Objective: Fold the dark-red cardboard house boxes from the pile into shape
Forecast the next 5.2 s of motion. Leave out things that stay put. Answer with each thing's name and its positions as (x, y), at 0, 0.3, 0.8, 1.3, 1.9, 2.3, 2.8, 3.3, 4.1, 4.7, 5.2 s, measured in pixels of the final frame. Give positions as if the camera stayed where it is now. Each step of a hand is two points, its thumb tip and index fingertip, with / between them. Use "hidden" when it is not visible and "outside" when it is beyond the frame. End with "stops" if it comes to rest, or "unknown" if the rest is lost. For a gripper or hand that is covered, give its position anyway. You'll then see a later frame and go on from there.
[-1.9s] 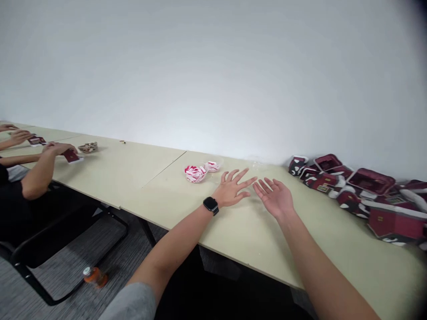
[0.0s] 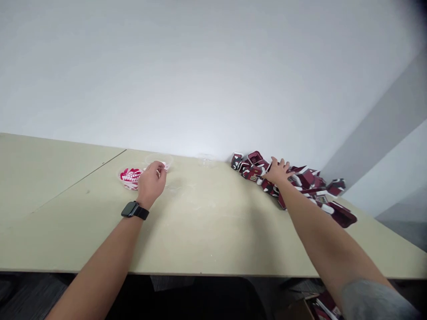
dark-red cardboard house box: (275, 172) (274, 169) (269, 155) (192, 166) (191, 176) (185, 179) (196, 187) (195, 188) (191, 188) stops
left hand: (162, 171)/(164, 168) (164, 171)/(166, 169) (164, 172)/(167, 169) (171, 170)/(171, 173) (177, 168)/(187, 177) (184, 175)/(184, 172) (191, 186)/(190, 175) (190, 184)/(187, 175) (179, 174)/(177, 168) (133, 178)/(127, 180) (135, 176)/(124, 179)
right hand: (261, 175)/(271, 158) (267, 173)/(272, 160) (261, 159)/(269, 146) (205, 169)/(203, 171) (190, 187)/(198, 170) (182, 194)/(187, 175) (192, 185)/(195, 179) (191, 188)/(198, 178) stops

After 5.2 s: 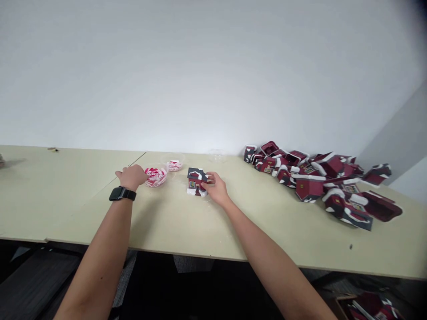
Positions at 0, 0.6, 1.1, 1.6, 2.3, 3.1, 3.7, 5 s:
small red-and-white striped awning piece: hidden hidden (170, 162) (191, 179) (193, 183) stops
left hand: (152, 174)/(145, 176) (157, 177)/(148, 178) (174, 159)/(169, 159) (190, 174)/(187, 177) (191, 183)/(189, 181) (192, 181)/(188, 180) stops

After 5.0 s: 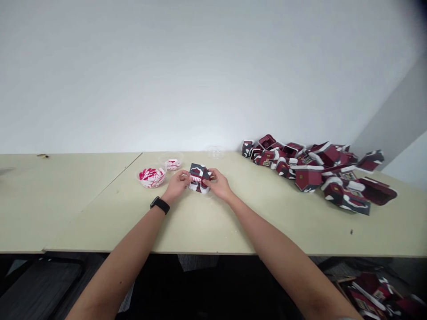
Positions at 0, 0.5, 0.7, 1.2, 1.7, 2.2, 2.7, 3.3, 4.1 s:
left hand: (195, 178)/(189, 178) (196, 177)/(191, 178) (197, 177)/(191, 177) (196, 178)/(192, 176) (199, 183)/(200, 172) (200, 186)/(198, 175) (201, 185)/(198, 174) (201, 184)/(200, 174) (193, 172)/(188, 182)
right hand: (203, 181)/(206, 173) (199, 183)/(207, 167) (199, 181)/(205, 167) (199, 181)/(206, 169) (200, 185)/(204, 173) (198, 189)/(201, 174) (199, 188)/(201, 174) (201, 187)/(201, 174) (199, 184)/(203, 171)

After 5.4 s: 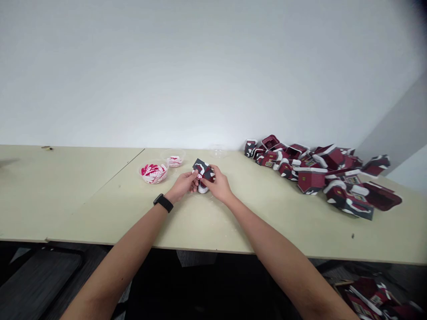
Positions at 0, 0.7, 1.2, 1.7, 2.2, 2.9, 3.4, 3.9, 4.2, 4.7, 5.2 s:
dark-red cardboard house box: (203, 174) (203, 171) (203, 168) (204, 166) (204, 166) (203, 166) (204, 167) (213, 163) (209, 166) (204, 167) (204, 168)
small red-and-white striped awning piece: (198, 175) (198, 172) (197, 171) (196, 168) (197, 169) (198, 170) (196, 168) (191, 164) (196, 168) stops
left hand: (200, 170)/(197, 181) (200, 168)/(197, 178) (199, 168)/(197, 172) (202, 168)/(197, 174) (201, 165)/(198, 175) (198, 162)/(196, 175) (204, 168)/(199, 178) (200, 165)/(196, 173) (202, 169)/(199, 179) stops
right hand: (202, 179)/(207, 167) (202, 176)/(207, 164) (203, 174)/(207, 160) (202, 173)/(208, 161) (203, 174)/(209, 161) (202, 174)/(208, 161) (203, 174)/(208, 162) (212, 168)/(221, 160) (208, 171)/(217, 161) (204, 175)/(209, 162) (204, 175)/(207, 162)

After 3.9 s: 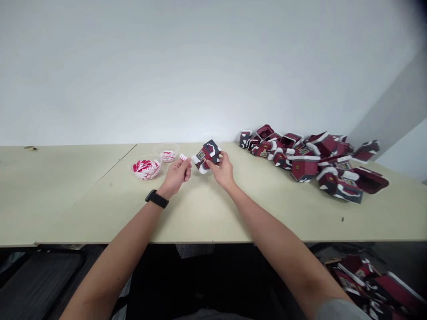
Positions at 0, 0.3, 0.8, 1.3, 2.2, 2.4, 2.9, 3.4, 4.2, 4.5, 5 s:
dark-red cardboard house box: (207, 156) (204, 160) (198, 161) stops
small red-and-white striped awning piece: (183, 158) (190, 162) (190, 164) stops
left hand: (193, 158)/(189, 167) (196, 162)/(193, 173) (197, 166)/(193, 174) (197, 166)/(193, 175) (196, 166)/(192, 174) (195, 166)/(192, 174) (196, 167)/(193, 174) stops
right hand: (206, 161)/(215, 153) (203, 165)/(211, 154) (198, 169)/(203, 155) stops

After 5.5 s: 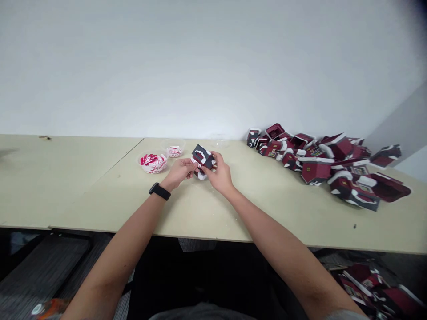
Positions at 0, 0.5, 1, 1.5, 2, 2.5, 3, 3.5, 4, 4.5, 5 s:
dark-red cardboard house box: (204, 161) (203, 162) (203, 162) (204, 162) (204, 162) (202, 167) (202, 171) stops
small red-and-white striped awning piece: (195, 162) (196, 163) (196, 163) (196, 163) (196, 163) (196, 165) (197, 171) stops
left hand: (200, 164)/(196, 169) (200, 166)/(197, 169) (201, 165)/(197, 170) (199, 166)/(196, 170) (200, 164)/(196, 170) (200, 166)/(196, 157) (203, 172)/(202, 163) stops
right hand: (204, 167)/(208, 154) (204, 168)/(208, 154) (203, 169)/(208, 155) (203, 169)/(208, 154) (203, 169)/(208, 155) (203, 171)/(208, 158) (199, 173)/(206, 161) (200, 172)/(206, 162) (200, 173)/(205, 162) (199, 175)/(203, 161) (219, 152)/(221, 148)

